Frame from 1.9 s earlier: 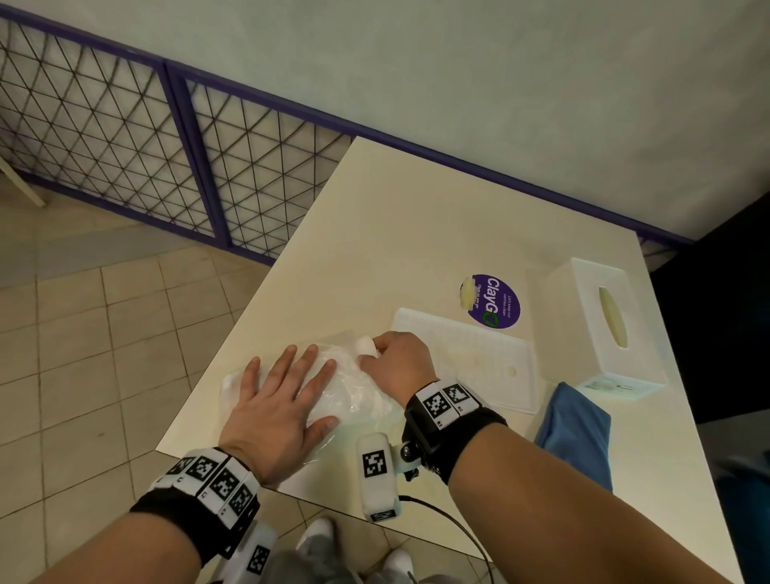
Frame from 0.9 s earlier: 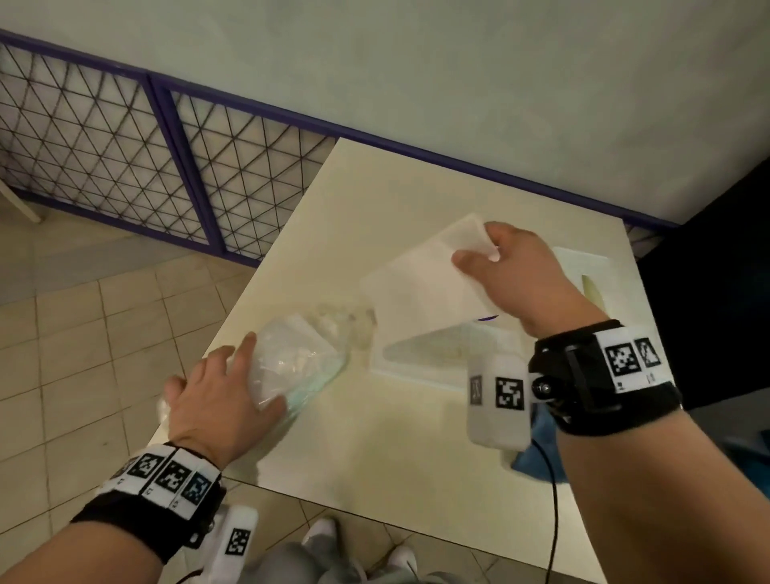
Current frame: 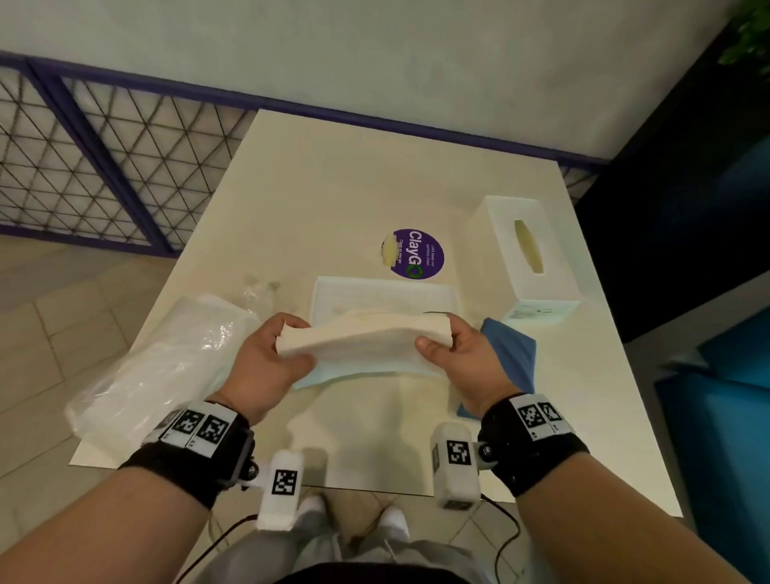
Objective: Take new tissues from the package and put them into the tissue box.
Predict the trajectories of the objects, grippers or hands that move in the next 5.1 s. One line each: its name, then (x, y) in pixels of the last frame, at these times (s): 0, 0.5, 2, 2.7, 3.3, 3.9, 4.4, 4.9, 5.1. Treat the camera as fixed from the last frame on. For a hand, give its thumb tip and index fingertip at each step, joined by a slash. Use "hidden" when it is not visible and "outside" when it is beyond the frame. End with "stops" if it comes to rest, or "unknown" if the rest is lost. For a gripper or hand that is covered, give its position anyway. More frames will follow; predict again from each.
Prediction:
clear plastic tissue wrapper: (166, 371) (166, 371) (161, 373) (135, 388) (159, 381) (175, 341) stops
stack of white tissues: (365, 342) (370, 370) (380, 318) stops
stack of white tissues: (168, 367) (168, 367) (180, 354) (164, 359) (180, 300) (378, 262) (388, 280) stops
left hand: (313, 362)/(309, 331) (317, 394)/(321, 366) (193, 401)/(128, 333) (192, 405)/(118, 343) (212, 413)/(129, 337) (339, 284)/(336, 257) (339, 307)/(339, 271) (339, 312)/(337, 276) (346, 293)/(335, 266)
right hand: (418, 341)/(418, 321) (419, 382)/(418, 355) (210, 311)/(227, 307) (195, 333)/(215, 315) (229, 242)/(229, 217) (424, 264)/(438, 244) (434, 309)/(440, 267) (430, 313)/(437, 275) (430, 296)/(439, 270)

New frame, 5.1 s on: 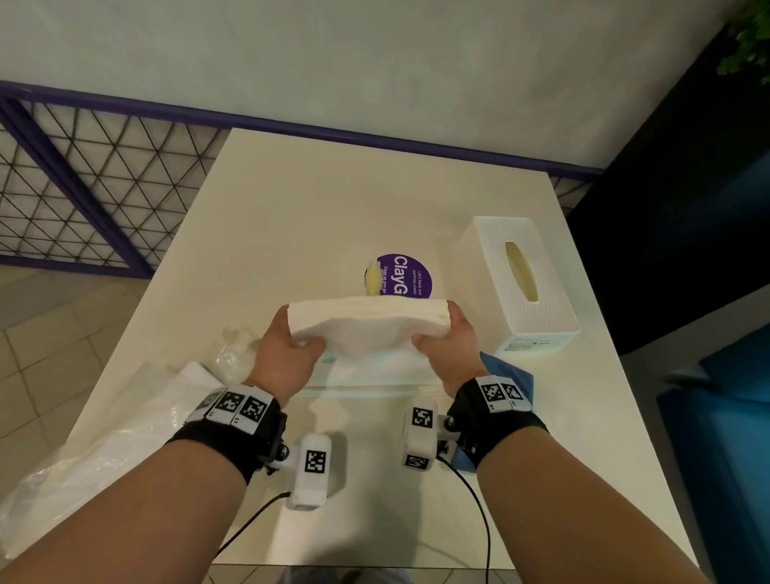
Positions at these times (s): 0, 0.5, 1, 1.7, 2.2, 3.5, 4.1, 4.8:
clear plastic tissue wrapper: (108, 446) (108, 446) (108, 446) (90, 478) (105, 446) (143, 392) stops
stack of white tissues: (368, 328) (371, 337) (367, 363) stops
stack of white tissues: (120, 437) (120, 437) (138, 437) (164, 436) (157, 384) (375, 313) (380, 327) (369, 337)
left hand: (323, 337)/(310, 308) (329, 334)/(299, 312) (254, 315)/(226, 287) (175, 490)/(111, 396) (178, 452)/(105, 368) (316, 329)/(316, 298) (326, 335)/(323, 305) (310, 328)/(285, 307)
right hand: (416, 336)/(425, 307) (421, 334)/(447, 301) (406, 301)/(416, 274) (166, 415)/(181, 419) (164, 326)/(168, 304) (433, 318)/(437, 300) (431, 331)/(440, 290) (440, 308)/(459, 290)

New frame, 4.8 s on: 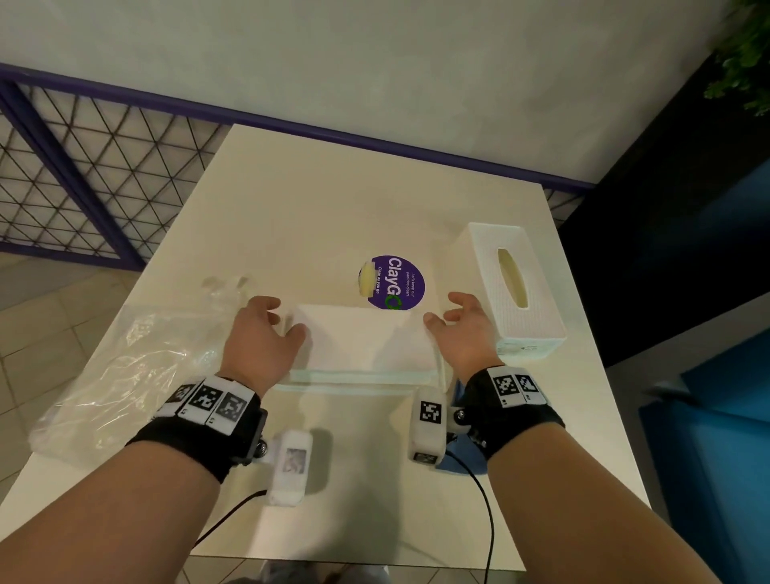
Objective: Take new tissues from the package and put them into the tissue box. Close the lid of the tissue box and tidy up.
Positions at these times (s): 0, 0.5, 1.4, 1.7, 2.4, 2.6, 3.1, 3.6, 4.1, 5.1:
white slotted tissue box lid: (509, 288) hidden hidden hidden (368, 338) stops

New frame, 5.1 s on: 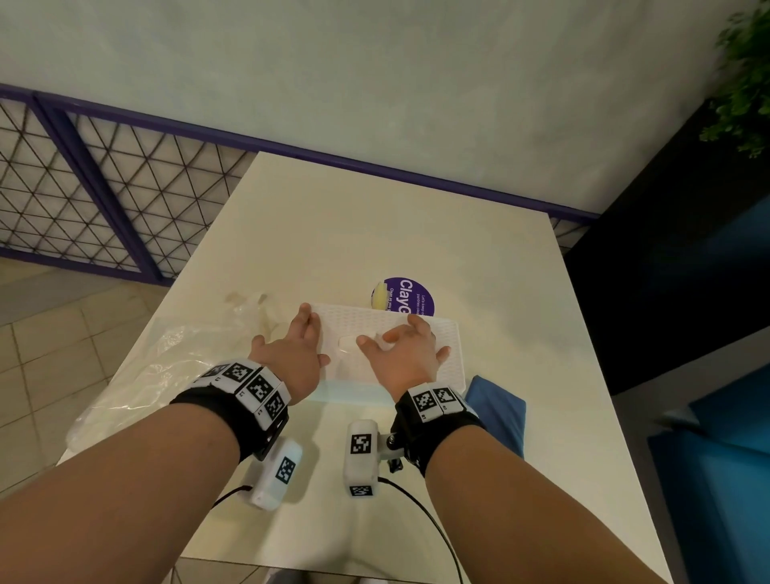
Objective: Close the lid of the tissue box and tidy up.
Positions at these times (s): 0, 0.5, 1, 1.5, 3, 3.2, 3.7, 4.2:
clear plastic tissue wrapper: (162, 367) (162, 367) (162, 367) (162, 367) (381, 342) (417, 346) (406, 383) (403, 381)
white slotted tissue box lid: (379, 352) (378, 352) (385, 335) (389, 329) stops
left hand: (318, 356)/(314, 318) (318, 353)/(310, 312) (333, 355)/(323, 308) (305, 334)/(283, 278) (340, 340)/(353, 327) (362, 356)/(377, 344) (350, 354)/(367, 328) (372, 384)/(372, 357)
right hand: (365, 336)/(382, 339) (385, 319)/(382, 319) (424, 358)/(451, 337) (358, 328)/(359, 307) (415, 350)/(413, 329) (447, 373)/(439, 346) (445, 393)/(437, 370) (423, 378)/(427, 366)

